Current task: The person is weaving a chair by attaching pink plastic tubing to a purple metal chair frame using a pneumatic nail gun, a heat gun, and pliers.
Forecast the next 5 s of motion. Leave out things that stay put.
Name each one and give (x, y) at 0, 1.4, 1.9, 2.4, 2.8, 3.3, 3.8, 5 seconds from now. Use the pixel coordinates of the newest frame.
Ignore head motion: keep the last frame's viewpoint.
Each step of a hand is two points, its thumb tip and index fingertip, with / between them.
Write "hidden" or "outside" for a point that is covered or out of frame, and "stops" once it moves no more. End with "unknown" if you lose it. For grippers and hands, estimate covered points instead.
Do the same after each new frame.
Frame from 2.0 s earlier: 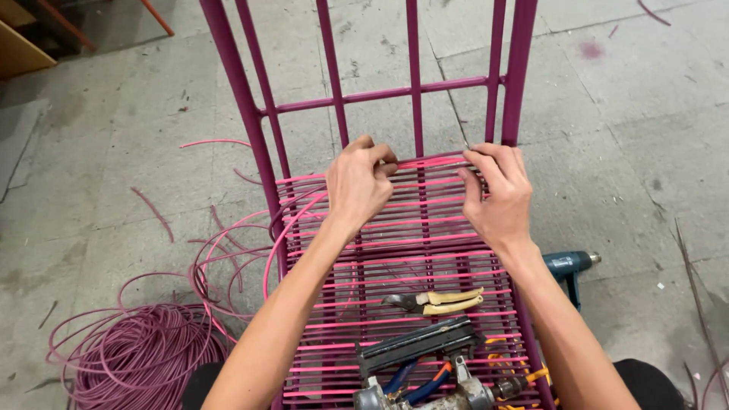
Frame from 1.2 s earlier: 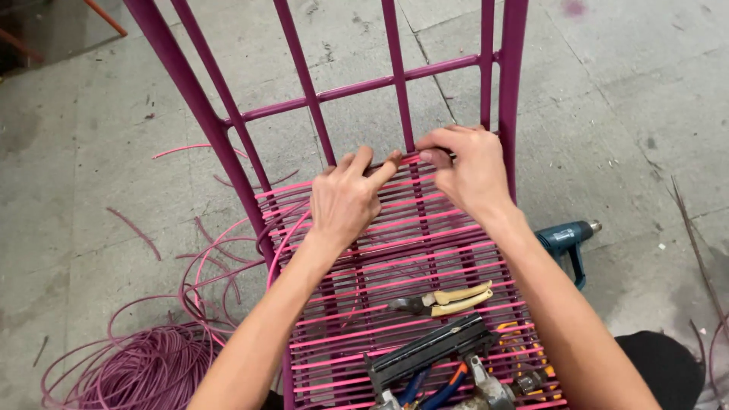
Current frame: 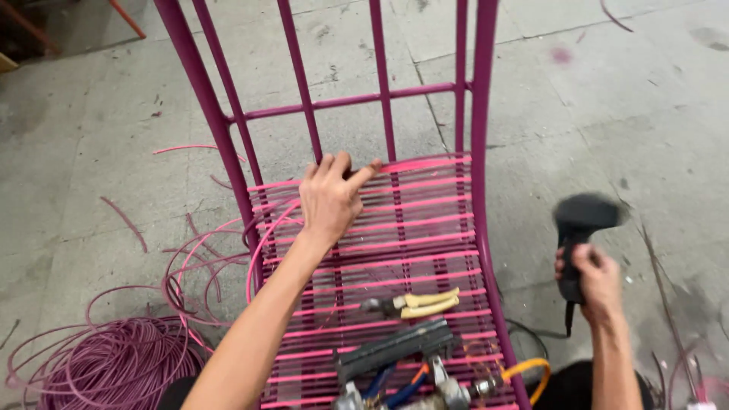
teal heat gun: (583, 222) (460, 261) (472, 259) (472, 254) (485, 253) (477, 249) (463, 244) (643, 253)
pink and purple tubing strands: (355, 177) (346, 166) (345, 165) (345, 164) (344, 163) (344, 163) (344, 164) (348, 170)
left hand: (356, 182)/(382, 165) (360, 159)/(352, 164) (363, 160)/(351, 165) (356, 161)/(353, 162) (356, 161)/(352, 163) (353, 162)/(352, 162) (357, 163)/(352, 163) (361, 164)/(351, 166)
right hand: (572, 251)/(564, 252) (431, 303)/(441, 294) (435, 298)/(447, 287) (431, 295)/(444, 274) (438, 290)/(452, 271) (435, 290)/(449, 269) (429, 294)/(439, 269) (609, 306)/(589, 263)

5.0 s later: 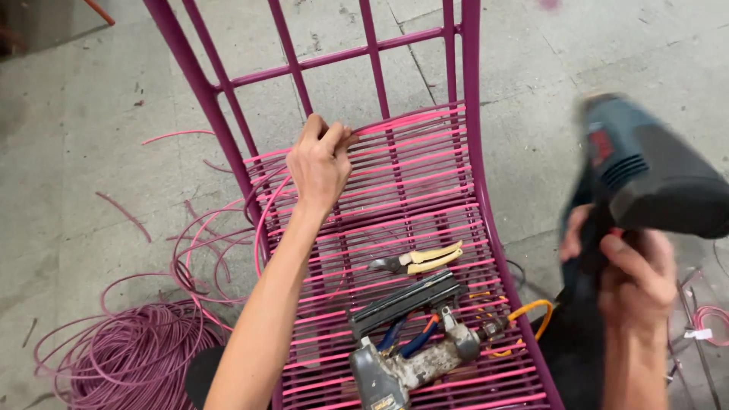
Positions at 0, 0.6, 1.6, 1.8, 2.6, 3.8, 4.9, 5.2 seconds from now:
teal heat gun: (638, 177) (532, 234) (523, 218) stops
pink and purple tubing strands: (339, 140) (339, 140) (355, 135) stops
left hand: (351, 132)/(342, 136) (348, 137)/(344, 137) (344, 150)/(358, 127) (348, 148)/(374, 117) (356, 156)/(378, 125) (357, 136)/(379, 123) stops
right hand: (610, 238)/(587, 200) (522, 243)/(534, 244) (425, 130)/(404, 118) (419, 122)/(396, 112) (418, 123)/(399, 114) (412, 132)/(400, 113) (404, 150)/(400, 117) (405, 152)/(403, 122)

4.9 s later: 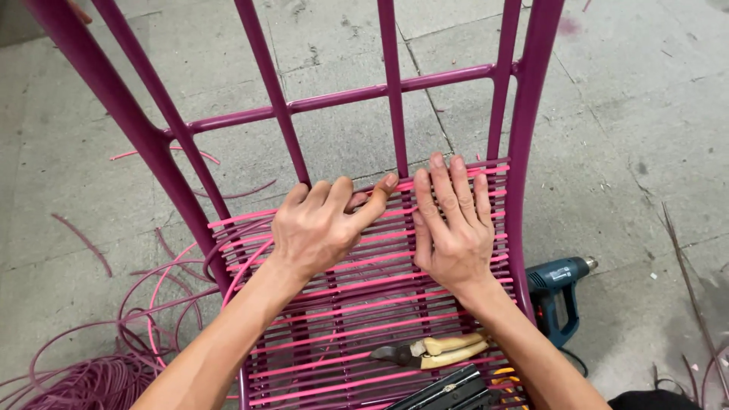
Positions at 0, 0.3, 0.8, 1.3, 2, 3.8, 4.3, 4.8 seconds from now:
pink and purple tubing strands: (364, 195) (364, 196) (365, 198) (363, 200) (363, 200) (345, 197) stops
left hand: (363, 191)/(395, 177) (362, 192)/(395, 176) (360, 218)/(399, 184) (366, 205)/(390, 187) (366, 202)/(388, 183) (349, 195)/(364, 179) (349, 194)/(362, 178) (353, 198)/(364, 185)
right hand: (422, 208)/(422, 169) (423, 210)/(425, 176) (428, 216)/(414, 180) (424, 220)/(410, 182) (446, 348)/(430, 330) unknown

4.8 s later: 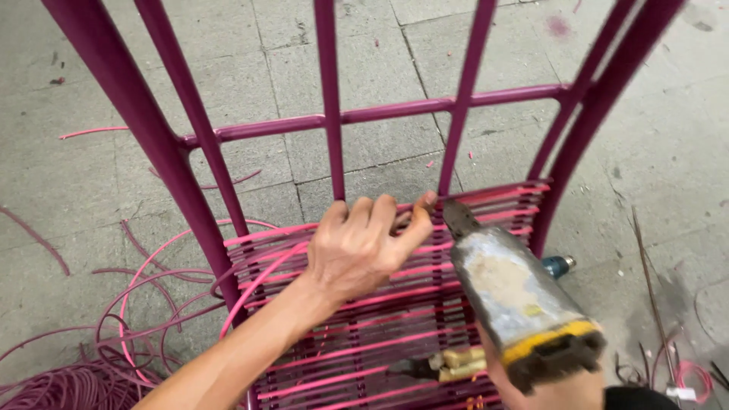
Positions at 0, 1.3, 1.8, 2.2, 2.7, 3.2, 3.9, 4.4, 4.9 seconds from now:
pink and purple tubing strands: (401, 214) (360, 241) (360, 223) (360, 224) (361, 225) (358, 220) (335, 227) (351, 227) (353, 221)
left hand: (408, 211)/(420, 198) (340, 235)/(378, 210) (333, 239)/(383, 203) (337, 235)/(384, 201) (339, 248)/(381, 213) (348, 234)/(373, 219) (272, 259)/(276, 248) (327, 249)/(369, 214) (346, 231)/(378, 212)

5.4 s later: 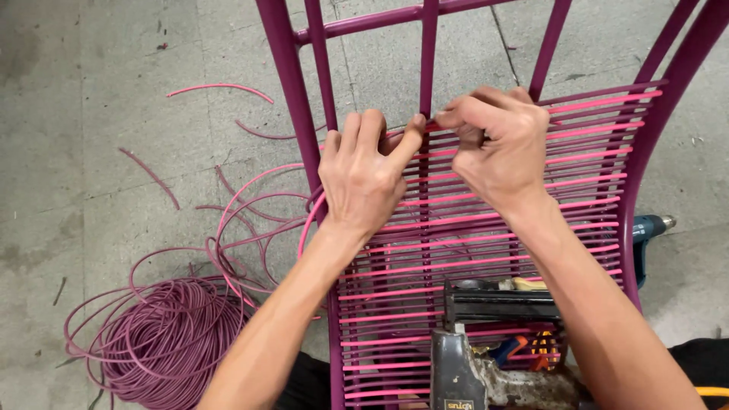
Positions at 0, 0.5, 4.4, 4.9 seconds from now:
grey pneumatic nail gun: (499, 364) (499, 364) hidden (497, 314)
pink and purple tubing strands: (396, 136) (401, 139) (397, 165) (392, 156)
left hand: (394, 143)/(418, 118) (398, 145)/(410, 142) (399, 160)/(414, 143) (397, 165)/(411, 146)

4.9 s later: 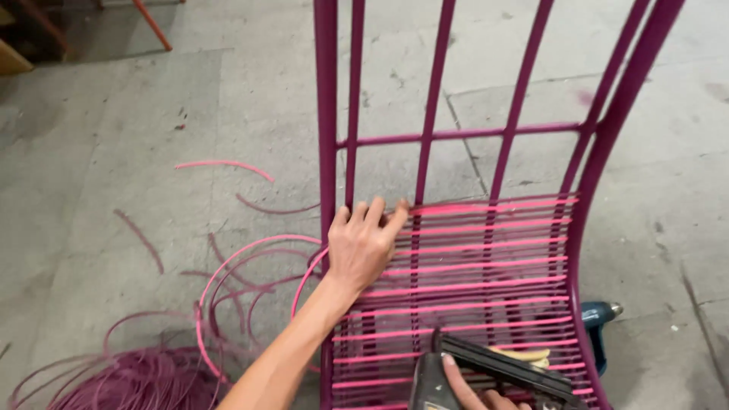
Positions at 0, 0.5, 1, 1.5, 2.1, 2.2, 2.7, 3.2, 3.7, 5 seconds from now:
grey pneumatic nail gun: (473, 376) outside stops
pink and purple tubing strands: (390, 214) (387, 219) (361, 218) (333, 220) (323, 237) (322, 238) (352, 227) (363, 209) (360, 206) (352, 211)
left hand: (393, 222)/(407, 207) (395, 211)/(380, 221) (349, 243)/(352, 224) (293, 246)/(296, 232) (252, 304)/(249, 275) (243, 304)/(252, 280) (341, 232)/(335, 217) (350, 215)/(362, 203) (335, 217)/(357, 201) (332, 230)/(345, 213)
right hand: (485, 381)/(457, 361) (467, 306)/(449, 273) (388, 217)/(384, 209) (373, 214)/(376, 201) (379, 219)/(395, 212) (386, 216)/(395, 209) (397, 211)/(399, 211) (407, 213)/(383, 200) (406, 219)/(380, 199) (384, 211)/(374, 213)

